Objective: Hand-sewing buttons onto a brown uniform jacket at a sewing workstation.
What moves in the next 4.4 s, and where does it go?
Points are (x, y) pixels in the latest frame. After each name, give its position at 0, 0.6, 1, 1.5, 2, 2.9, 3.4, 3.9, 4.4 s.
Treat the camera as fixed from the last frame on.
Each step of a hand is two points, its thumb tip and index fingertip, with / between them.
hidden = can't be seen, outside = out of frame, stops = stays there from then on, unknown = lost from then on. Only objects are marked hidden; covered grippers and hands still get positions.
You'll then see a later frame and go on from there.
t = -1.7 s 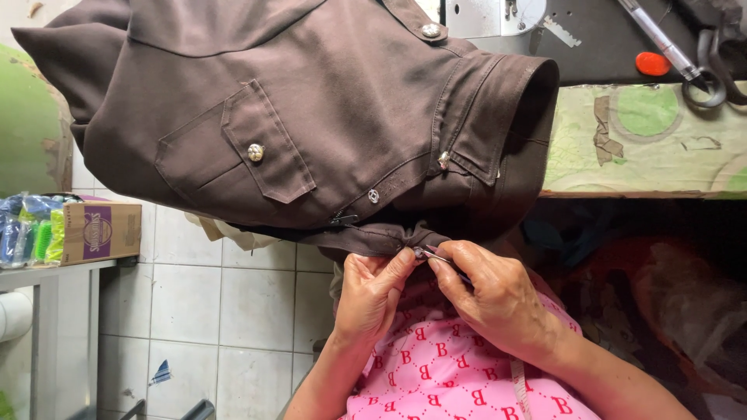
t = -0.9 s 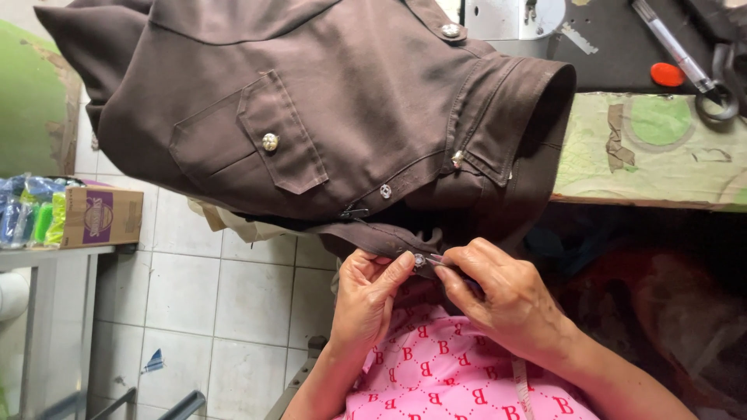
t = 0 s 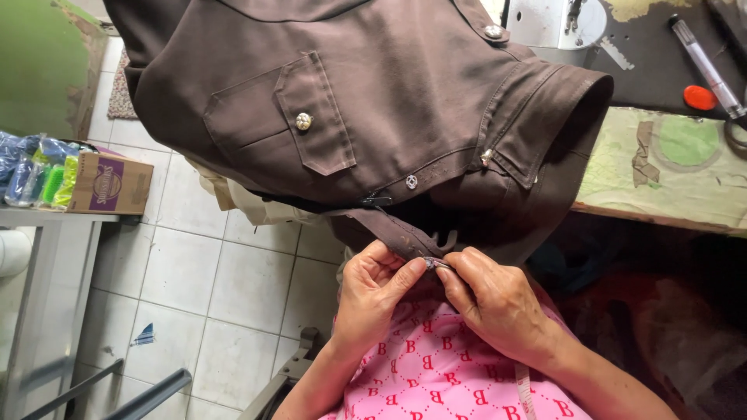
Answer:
brown uniform jacket: (371, 107) (366, 111) (368, 112) (366, 114) stops
blue thread snips: (453, 272) (437, 264) (435, 262) (437, 262) (437, 257) (450, 256) (447, 261) (441, 249) (433, 245)
small silver snap button: (428, 264) (405, 255) (407, 256) (405, 257) (414, 258) (418, 253) (404, 252) stops
left hand: (422, 263)/(422, 256) (405, 260)/(372, 240) (408, 261)/(386, 244) (403, 261)/(395, 246) (411, 261)/(407, 247) (414, 257)/(413, 243) (402, 253)/(404, 241) (408, 250)/(399, 231) (405, 251)/(394, 237)
right hand: (443, 272)/(446, 272) (423, 268)/(428, 262) (427, 265)/(435, 271) (427, 266)/(432, 255) (432, 265)/(437, 254) (438, 260)/(442, 256) (436, 267)/(436, 255) (429, 255)/(433, 242) (428, 253)/(437, 249)

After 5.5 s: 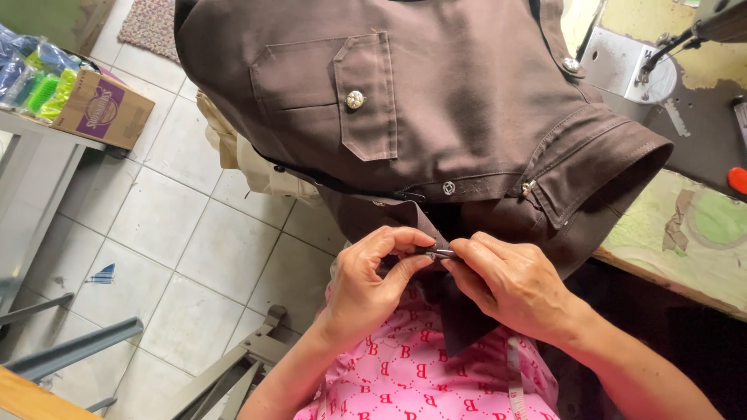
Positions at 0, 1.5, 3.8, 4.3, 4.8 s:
brown uniform jacket: (424, 112) (422, 111) (353, 80) (398, 97) (400, 102)
blue thread snips: (452, 255) (476, 264) hidden (437, 218) (435, 220)
small silver snap button: (431, 255) hidden hidden (409, 215) (411, 221)
left hand: (432, 256)/(430, 242) (442, 251)/(443, 230) (401, 226)/(399, 213) (404, 215)/(404, 208) (404, 215)/(406, 215)
right hand: (455, 258)/(450, 254) (443, 264)/(445, 237) (459, 225)/(454, 210) (431, 227)/(429, 212) (432, 230)/(429, 213)

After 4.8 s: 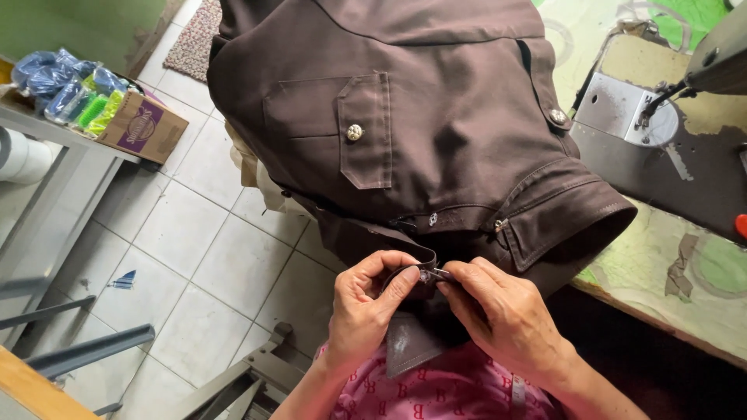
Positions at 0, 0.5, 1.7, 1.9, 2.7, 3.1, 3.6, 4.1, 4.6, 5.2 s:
blue thread snips: (451, 278) (443, 274) (438, 276) (438, 278) (442, 287) (444, 283) (440, 282) (438, 288) (470, 307) (498, 343)
small silver snap button: (424, 276) (419, 278) (427, 285) (428, 287) (430, 291) (426, 287) (427, 287) (427, 295) (431, 286) hidden
left hand: (417, 270)/(419, 270) (414, 270)/(416, 268) (423, 277)/(421, 277) (424, 278)/(422, 277) (426, 282)/(424, 282) (422, 278)/(421, 276) (425, 281)/(423, 279) (425, 286)/(422, 287) (422, 282)/(424, 281) (428, 281)/(427, 289)
right hand: (446, 288)/(444, 270) (439, 289)/(437, 269) (442, 290)/(446, 276) (443, 291)/(448, 280) (444, 293)/(451, 282) (445, 292)/(449, 277) (442, 291)/(448, 277) (447, 291)/(461, 294) (434, 294)/(444, 279) (464, 311)/(469, 309)

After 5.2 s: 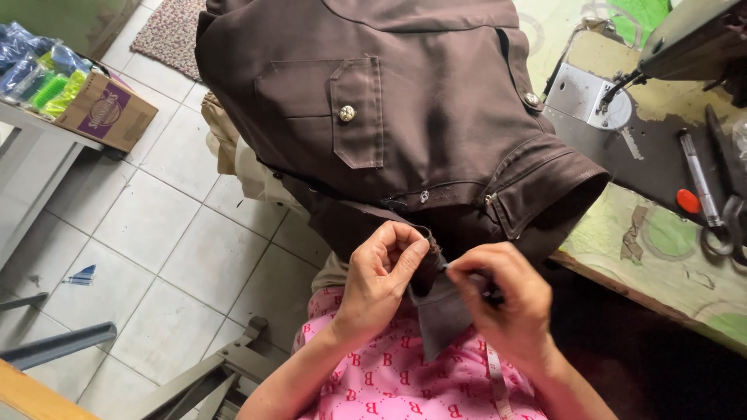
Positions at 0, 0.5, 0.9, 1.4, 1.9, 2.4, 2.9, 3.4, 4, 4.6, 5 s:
blue thread snips: (490, 291) (666, 247) (687, 227) (691, 169) (663, 228) (669, 247) stops
left hand: (423, 243)/(422, 251) (407, 281)/(427, 260) (422, 271)/(438, 257) (412, 264)/(424, 238) (414, 267)/(420, 237) (413, 268)/(413, 246) (415, 263)/(414, 242) (411, 262)/(419, 250) (418, 265)/(421, 250) (421, 282)/(424, 249) (418, 278)/(423, 248)
right hand: (457, 269)/(461, 266) (633, 230)/(643, 229) (649, 218)/(654, 210) (661, 179)/(679, 161) (651, 232)/(677, 207) (435, 280)/(436, 272) (459, 282)/(467, 289) (429, 278)/(435, 282) (437, 274)/(440, 277) (434, 280)/(440, 278) (432, 277)/(439, 273)

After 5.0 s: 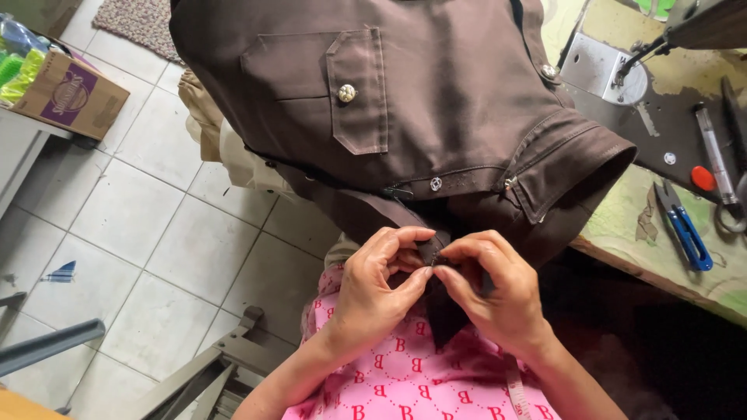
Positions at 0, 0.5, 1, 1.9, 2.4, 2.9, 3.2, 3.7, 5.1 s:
left hand: (426, 268)/(432, 237) (424, 264)/(431, 237) (423, 267)/(432, 244) (432, 230)/(441, 223) (453, 235)/(443, 229) (445, 259)/(447, 230) (445, 266)/(445, 231) (431, 260)/(430, 237) (427, 255)/(421, 230)
right hand: (441, 268)/(450, 263) (479, 301)/(495, 311) (448, 265)/(455, 275) (465, 263)/(465, 224) (469, 250)/(456, 255) (464, 244)/(452, 245) (464, 247)/(454, 247) (468, 283)/(452, 278) (440, 244)/(446, 241)

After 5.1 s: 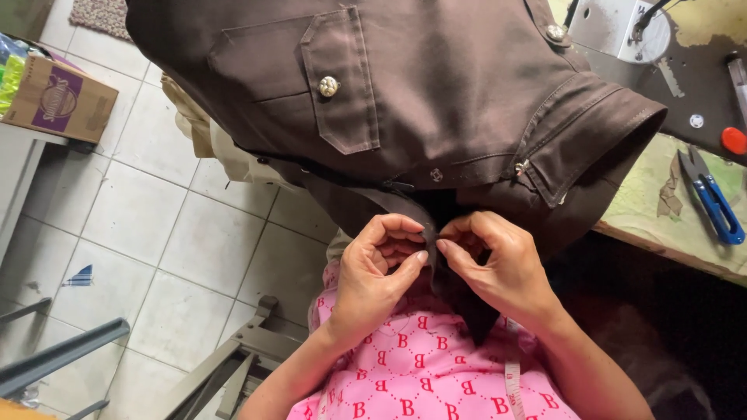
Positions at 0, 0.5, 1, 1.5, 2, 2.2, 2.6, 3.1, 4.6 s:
left hand: (426, 253)/(418, 226) (425, 249)/(413, 227) (426, 250)/(407, 234) (428, 258)/(407, 239) (425, 255)/(407, 236) (420, 252)/(406, 233) (420, 252)/(415, 229) (419, 252)/(421, 229) (414, 252)/(419, 256)
right hand: (439, 240)/(445, 236) (440, 243)/(441, 241) (436, 242)/(440, 243) (444, 255)/(447, 258) (438, 246)/(444, 247) (467, 247)/(473, 259) (433, 247)/(440, 244) (485, 242)/(487, 253) (706, 214)/(729, 200)

